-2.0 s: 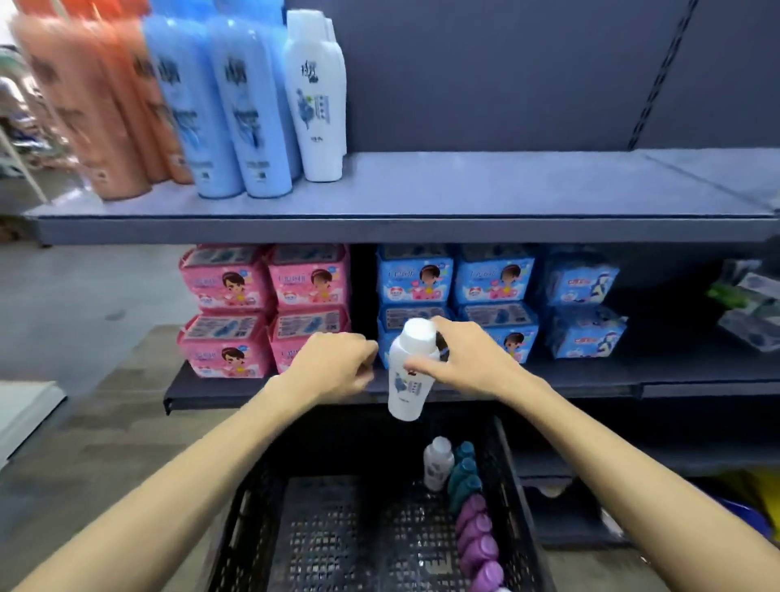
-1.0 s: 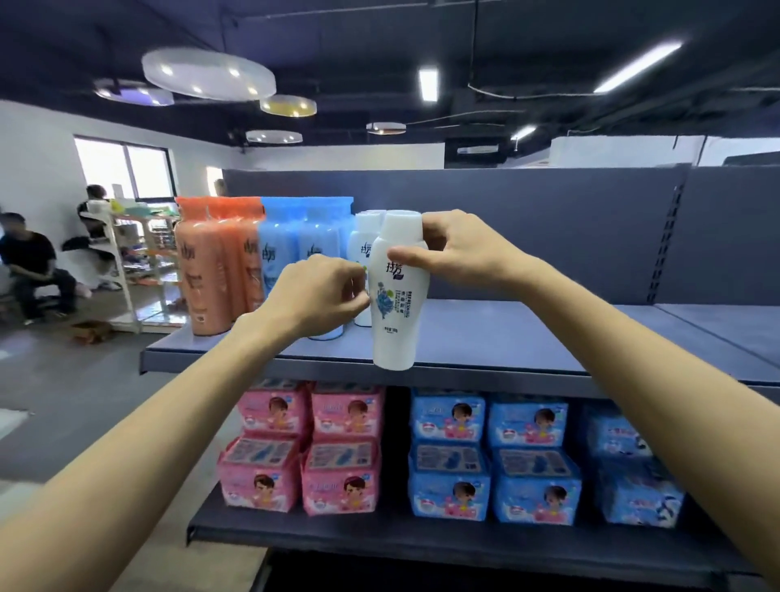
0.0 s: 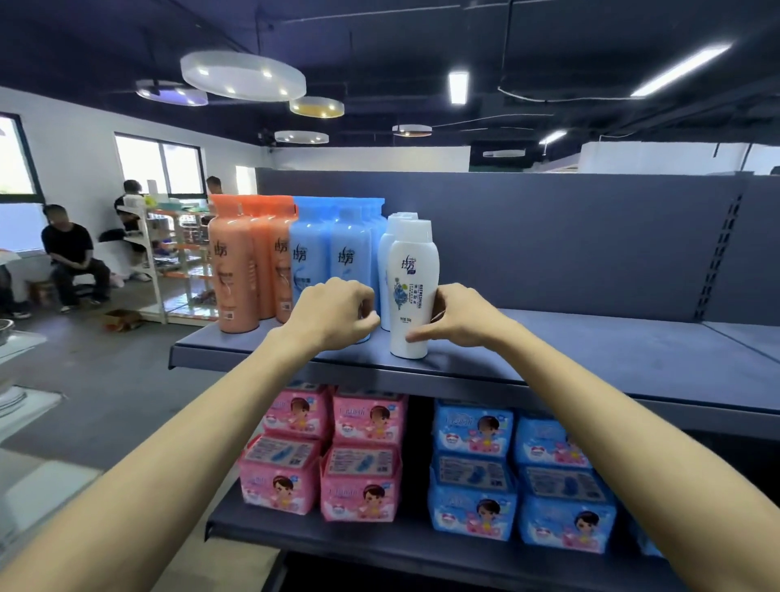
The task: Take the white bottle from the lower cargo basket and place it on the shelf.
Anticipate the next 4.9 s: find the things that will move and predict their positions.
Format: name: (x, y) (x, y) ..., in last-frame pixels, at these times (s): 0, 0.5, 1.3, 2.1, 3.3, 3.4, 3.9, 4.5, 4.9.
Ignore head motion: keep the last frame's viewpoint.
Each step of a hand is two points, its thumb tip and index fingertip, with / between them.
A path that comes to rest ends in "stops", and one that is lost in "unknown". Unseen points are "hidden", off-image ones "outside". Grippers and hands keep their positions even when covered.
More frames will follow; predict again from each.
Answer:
white shampoo bottle: (412, 289) (394, 280) stops
white shampoo bottle: outside outside outside outside outside outside outside outside (441, 542)
left hand: (371, 311)/(362, 318) (363, 307)/(351, 313) (367, 333)/(361, 335) (435, 531)/(429, 524) outside outside outside outside/(405, 590) (401, 530)/(398, 527)
right hand: (405, 339)/(415, 317) (390, 326)/(405, 302) (393, 341)/(420, 319) (463, 542)/(473, 509) outside outside outside outside (448, 558)/(458, 544)

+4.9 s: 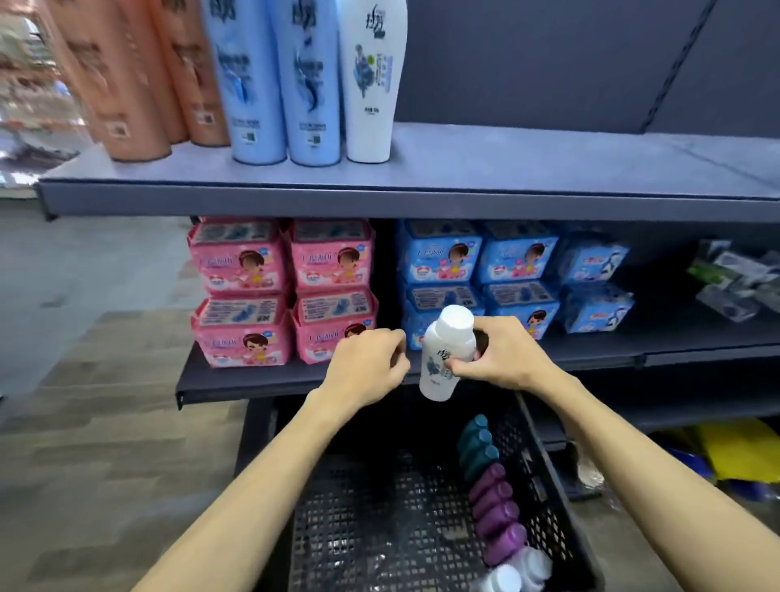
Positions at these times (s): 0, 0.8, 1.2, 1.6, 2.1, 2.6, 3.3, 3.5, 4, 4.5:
white shampoo bottle: (446, 354) (454, 84) outside (473, 52) (458, 69) (447, 63) (440, 57) (429, 50) (413, 48) (408, 52)
left hand: (404, 354)/(399, 352) (370, 134)/(355, 141) (362, 45)/(348, 53) (400, 85)/(385, 94) (401, 135)/(387, 140) (402, 141)/(389, 146) (442, 137)/(443, 132) (438, 136)/(431, 135) (441, 135)/(433, 134) (446, 136)/(436, 136)
right hand: (453, 365)/(463, 352) (458, 77)/(453, 65) outside (473, 38)/(473, 40) (439, 145)/(476, 113) (416, 150)/(453, 139) (424, 127)/(447, 116) (409, 120)/(437, 107) (397, 117)/(422, 106) (402, 118)/(419, 116)

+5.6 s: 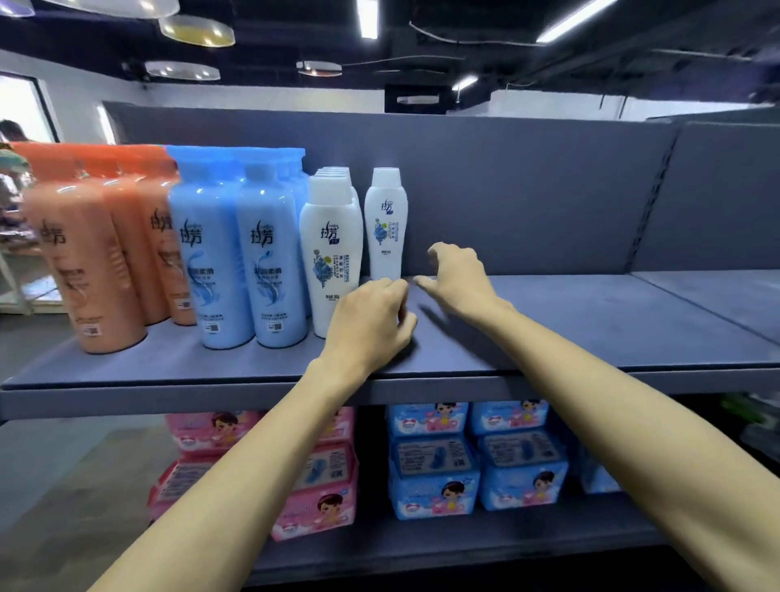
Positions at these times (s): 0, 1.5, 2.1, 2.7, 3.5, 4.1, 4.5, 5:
white shampoo bottle: hidden outside outside outside outside outside (548, 549) (552, 398)
left hand: (403, 307)/(393, 308) outside outside outside outside outside (424, 466)/(405, 473) (466, 333)/(414, 356)
right hand: (417, 278)/(431, 258) outside outside outside outside (489, 583)/(501, 534) (503, 446)/(504, 392) (509, 295)/(514, 262)

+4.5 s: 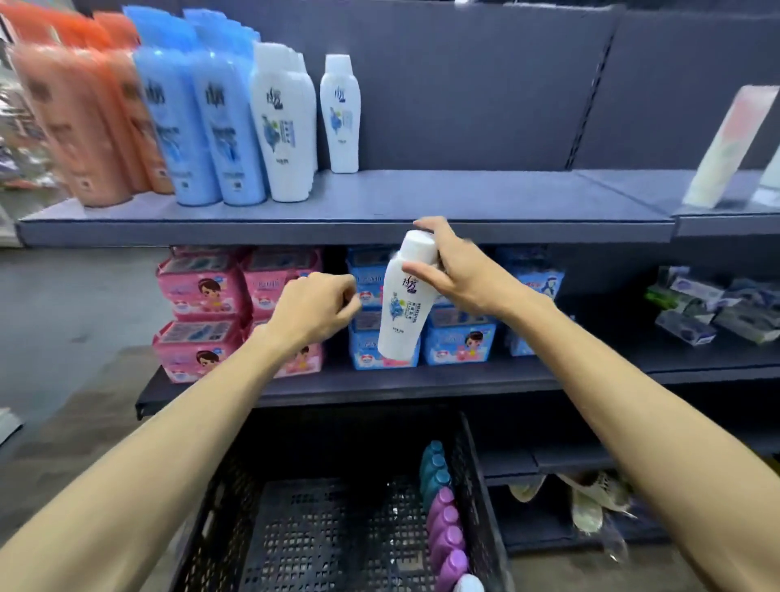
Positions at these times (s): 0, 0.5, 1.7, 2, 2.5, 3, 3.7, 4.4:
white shampoo bottle: (407, 297) (400, 189) (372, 136) (378, 137) (370, 136) (360, 132) (351, 125) (341, 120)
left hand: (356, 296)/(342, 302) (367, 164)/(332, 186) (325, 173)/(318, 176) (324, 186)/(313, 186) (330, 184)/(320, 184) (342, 172)/(330, 175) (355, 164)/(344, 169) (363, 165)/(349, 169)
right hand: (405, 264)/(414, 233) (395, 129)/(408, 110) (383, 204)/(395, 178) (373, 196)/(383, 182) (365, 192)/(372, 175) (357, 183)/(362, 169) (356, 173)/(358, 166) (349, 171)/(353, 158)

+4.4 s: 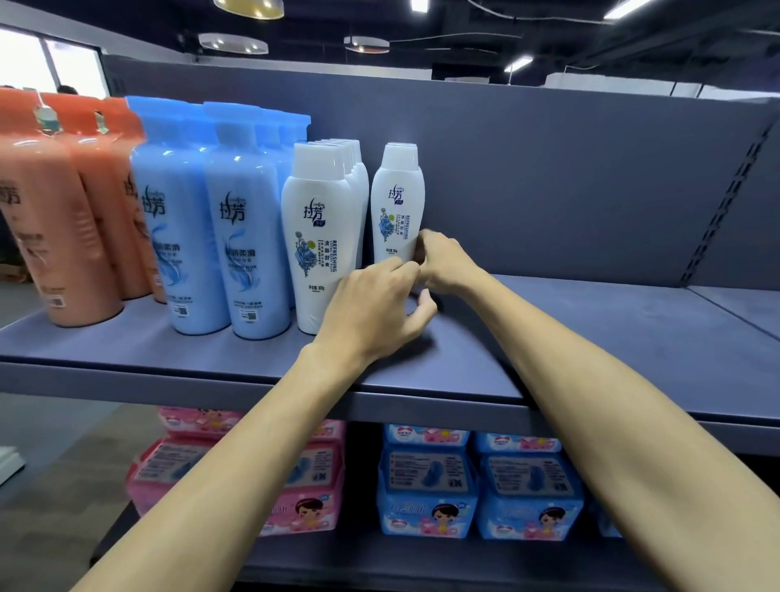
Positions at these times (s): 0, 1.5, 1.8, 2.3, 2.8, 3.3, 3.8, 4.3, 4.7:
left hand: (425, 292)/(405, 293) (444, 311)/(428, 313) (454, 291)/(435, 290) (584, 400)/(556, 398) outside outside outside outside outside
right hand: (403, 284)/(408, 261) (486, 290)/(492, 235) (533, 286)/(530, 217) (625, 389)/(623, 355) outside outside outside outside outside

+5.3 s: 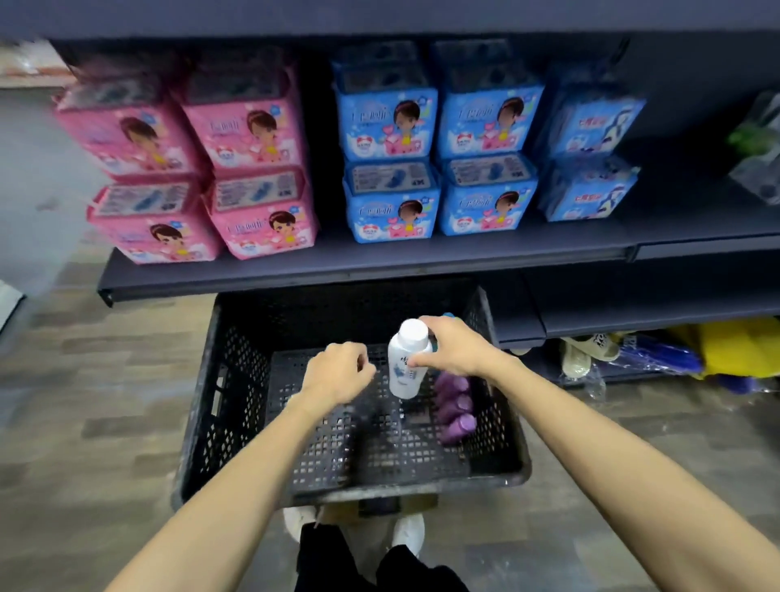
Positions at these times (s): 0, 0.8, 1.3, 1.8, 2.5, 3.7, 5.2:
white shampoo bottle: (408, 359) (410, 153) outside outside outside outside outside
left hand: (368, 365)/(364, 371) (345, 158)/(340, 160) (328, 46)/(316, 44) outside outside outside outside
right hand: (409, 363)/(412, 342) (407, 130)/(417, 91) outside outside outside outside outside

